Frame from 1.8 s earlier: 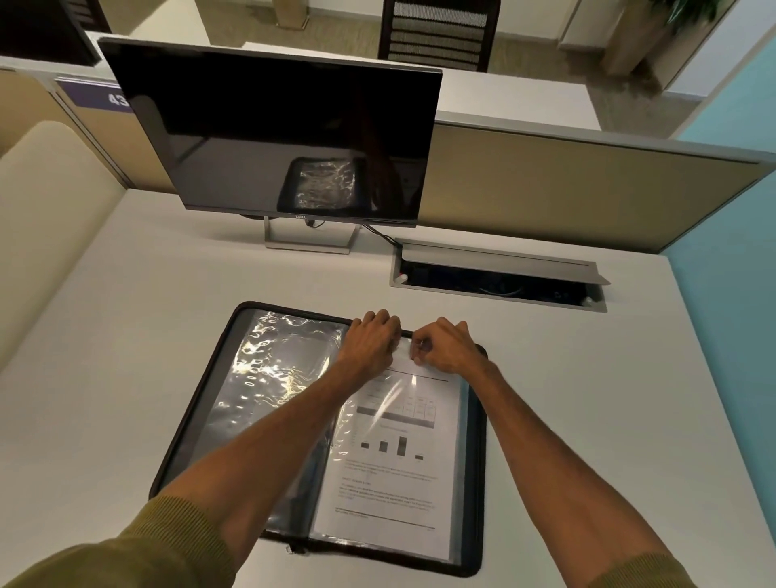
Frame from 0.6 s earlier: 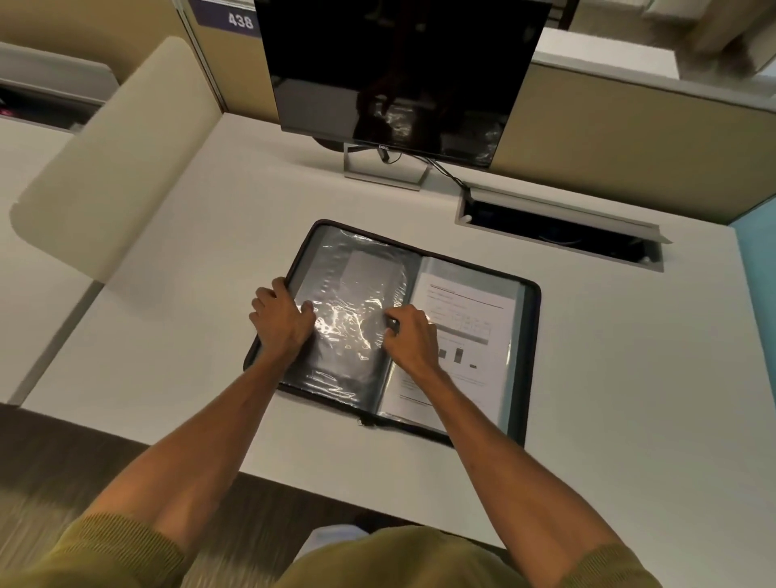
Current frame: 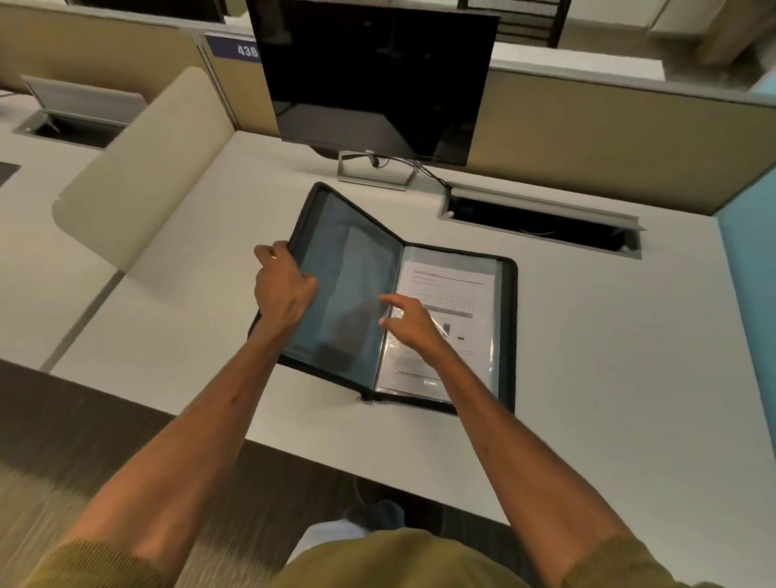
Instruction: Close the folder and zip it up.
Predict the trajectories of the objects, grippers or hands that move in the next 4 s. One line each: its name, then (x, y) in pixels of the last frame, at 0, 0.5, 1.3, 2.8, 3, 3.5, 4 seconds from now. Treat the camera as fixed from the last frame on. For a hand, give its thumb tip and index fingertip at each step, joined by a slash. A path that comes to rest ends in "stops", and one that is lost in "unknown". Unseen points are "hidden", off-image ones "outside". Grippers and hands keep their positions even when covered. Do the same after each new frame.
navy blue zip folder: (390, 309) (448, 340) (460, 329) (454, 325) stops
left hand: (304, 280)/(286, 256) (410, 257)/(410, 254) (457, 383)/(456, 342) (360, 399)/(372, 388) (363, 399)/(374, 392) (363, 400)/(373, 396) (371, 398)/(371, 393)
right hand: (383, 322)/(383, 298) (424, 286)/(411, 291) (524, 371)/(524, 350) (376, 414)/(388, 398) (374, 408)/(388, 401) (373, 407)/(385, 404) (384, 407)/(387, 407)

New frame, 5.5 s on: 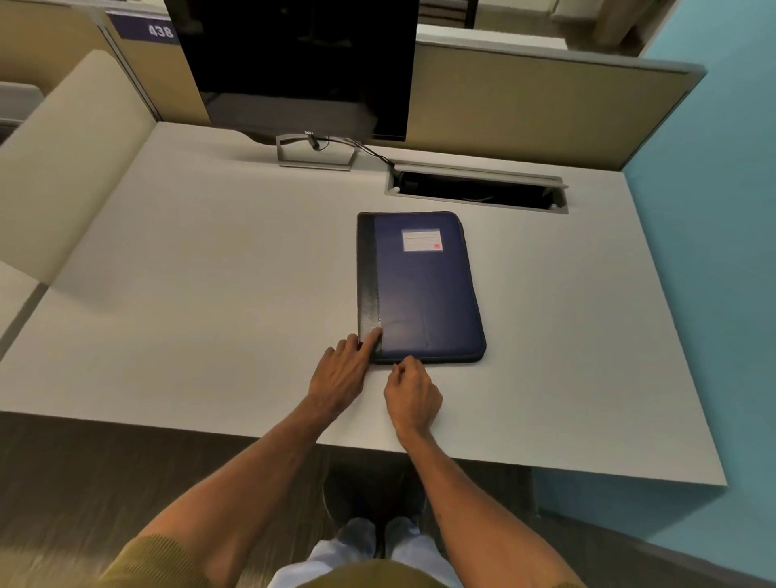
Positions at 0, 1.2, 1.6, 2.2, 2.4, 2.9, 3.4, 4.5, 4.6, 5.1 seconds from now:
navy blue zip folder: (418, 286) (409, 282) (399, 288) (380, 293) (380, 293) (376, 290) (371, 290) (375, 286) stops
left hand: (367, 362)/(376, 323) (333, 351)/(357, 310) (339, 342)/(335, 313) (347, 352)/(340, 361) (344, 353)/(334, 358) (348, 349)/(326, 359) (333, 351)/(311, 354) (326, 345)/(309, 348) (326, 344)/(310, 350) (388, 320)/(369, 288)
right hand: (400, 365)/(403, 367) (472, 362)/(470, 369) (429, 376)/(430, 378) (380, 379)/(383, 379) (395, 363)/(397, 366) (375, 371)/(375, 367) (394, 345)/(397, 346) (461, 302)/(462, 307) (466, 297)/(468, 302) (459, 297)/(463, 302)

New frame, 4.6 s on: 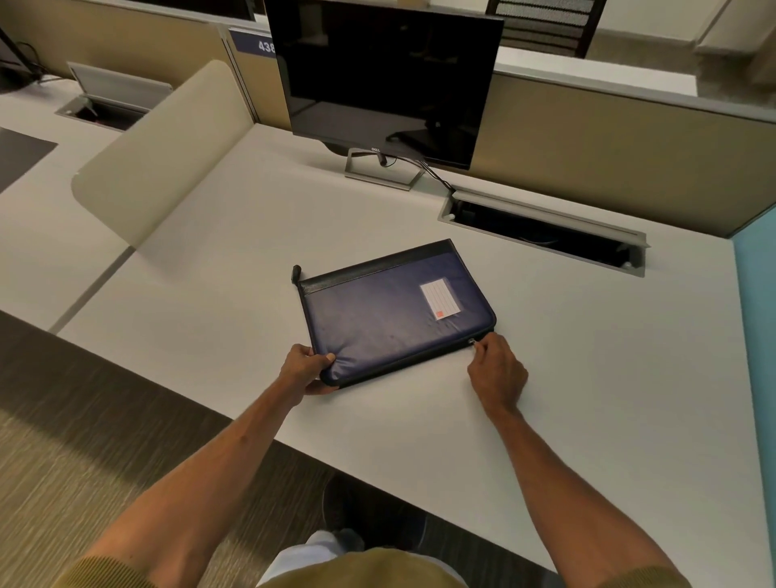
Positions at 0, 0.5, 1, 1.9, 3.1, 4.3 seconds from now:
left hand: (334, 358)/(318, 360) (397, 350)/(387, 313) (459, 350)/(471, 299) (445, 352)/(469, 312) (436, 262)/(437, 247) (383, 270)/(379, 253)
right hand: (488, 346)/(489, 351) (480, 344)/(484, 350) (482, 339)/(483, 341) (501, 307)/(502, 313) (475, 260)/(476, 265) (487, 296)/(489, 314)

